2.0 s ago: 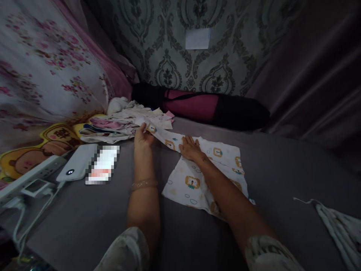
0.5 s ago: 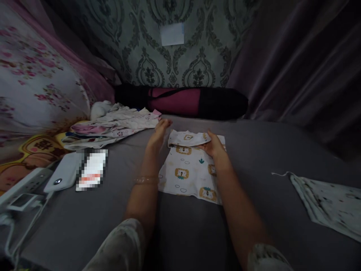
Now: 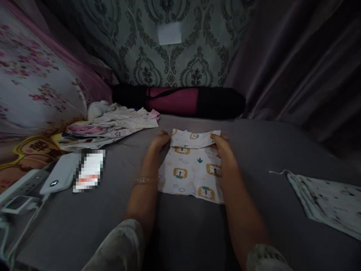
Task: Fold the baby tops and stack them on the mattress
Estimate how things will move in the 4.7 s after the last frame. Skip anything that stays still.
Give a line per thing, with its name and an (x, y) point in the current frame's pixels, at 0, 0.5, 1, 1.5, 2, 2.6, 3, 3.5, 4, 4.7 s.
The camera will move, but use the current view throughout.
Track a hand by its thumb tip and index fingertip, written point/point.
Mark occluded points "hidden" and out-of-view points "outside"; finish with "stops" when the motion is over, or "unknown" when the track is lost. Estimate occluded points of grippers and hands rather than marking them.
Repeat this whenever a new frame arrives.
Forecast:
left hand: (171, 136)/(168, 135) (175, 137)/(172, 139) (173, 137)/(171, 135) (188, 140)/(185, 134) (187, 139)/(181, 133) (184, 138)/(178, 133) (185, 135)/(179, 130) (192, 142)/(189, 136) (190, 141)/(190, 135) (186, 139)/(181, 133)
right hand: (211, 136)/(212, 134) (216, 140)/(215, 139) (222, 140)/(219, 135) (190, 143)/(189, 136) (201, 142)/(207, 135) (210, 139)/(216, 135) (209, 137)/(215, 132) (199, 140)/(202, 135) (192, 142)/(191, 134) (199, 140)/(204, 134)

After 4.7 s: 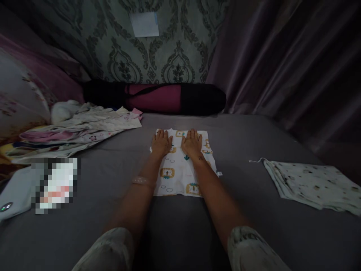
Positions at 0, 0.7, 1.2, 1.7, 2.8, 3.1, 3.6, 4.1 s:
white baby top with lion print: (180, 162) (180, 161) (180, 160) (180, 163) (180, 166) (181, 165) (182, 157) (184, 146)
left hand: (171, 137)/(166, 131) (167, 139)/(165, 132) (167, 140)/(162, 131) (150, 174)/(148, 155) (142, 193)/(148, 190) (147, 186)/(150, 185) (147, 161)/(147, 160) (152, 137)/(154, 134)
right hand: (184, 136)/(189, 130) (196, 136)/(198, 130) (196, 139)/(199, 132) (212, 172)/(206, 160) (221, 195)/(210, 189) (218, 198)/(211, 191) (221, 175)/(216, 174) (211, 139)/(208, 138)

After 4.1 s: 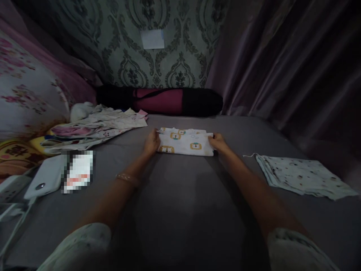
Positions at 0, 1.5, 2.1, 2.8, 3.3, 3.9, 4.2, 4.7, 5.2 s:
left hand: (157, 134)/(159, 132) (174, 133)/(173, 129) (180, 137)/(178, 131) (174, 136)/(170, 131) (158, 144)/(152, 146) (155, 147)/(151, 147) (167, 131)/(167, 130) (179, 136)/(178, 130) unknown
right hand: (209, 136)/(206, 136) (190, 132)/(191, 128) (181, 138)/(180, 131) (188, 135)/(189, 130) (196, 134)/(200, 129) (196, 135)/(200, 130) (190, 133)/(193, 127) (181, 138)/(180, 131) (184, 136)/(186, 130)

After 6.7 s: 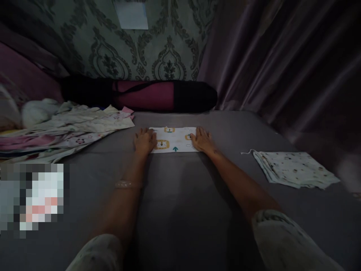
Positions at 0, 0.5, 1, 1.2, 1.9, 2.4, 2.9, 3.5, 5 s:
right hand: (192, 133)/(197, 127) (185, 132)/(188, 126) (181, 134)/(184, 128) (171, 133)/(174, 127) (160, 134)/(164, 127) (156, 134)/(159, 127) (148, 137)/(150, 129) (155, 134)/(155, 127) (190, 131)/(186, 131)

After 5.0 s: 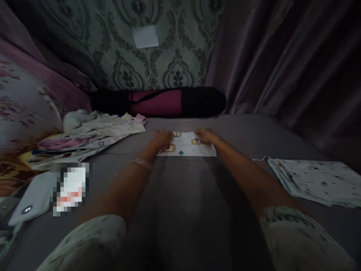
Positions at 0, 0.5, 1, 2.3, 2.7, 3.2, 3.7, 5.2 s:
white baby top with lion print: (186, 144) (184, 145) (185, 145) (186, 171) stops
right hand: (196, 136)/(193, 136) (198, 138)/(197, 136) (200, 136)/(198, 133) (223, 183)/(208, 180) (219, 178)/(206, 174) (197, 163)/(200, 153) (201, 161)/(203, 153) (184, 163)/(187, 153)

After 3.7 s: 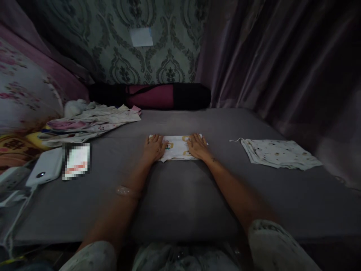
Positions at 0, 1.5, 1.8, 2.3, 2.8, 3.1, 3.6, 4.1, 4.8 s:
left hand: (167, 142)/(164, 137) (161, 144)/(160, 140) (160, 145)/(160, 140) (156, 144)/(157, 137) (148, 141)/(151, 135) (144, 141)/(148, 135) (142, 141)/(147, 135) (141, 140)/(146, 134) (145, 139)/(148, 133)
right hand: (188, 141)/(191, 136) (174, 142)/(178, 136) (168, 144)/(171, 137) (166, 143)/(170, 136) (160, 145)/(164, 138) (158, 144)/(162, 137) (153, 144)/(157, 138) (147, 143)/(149, 137) (150, 141)/(151, 135)

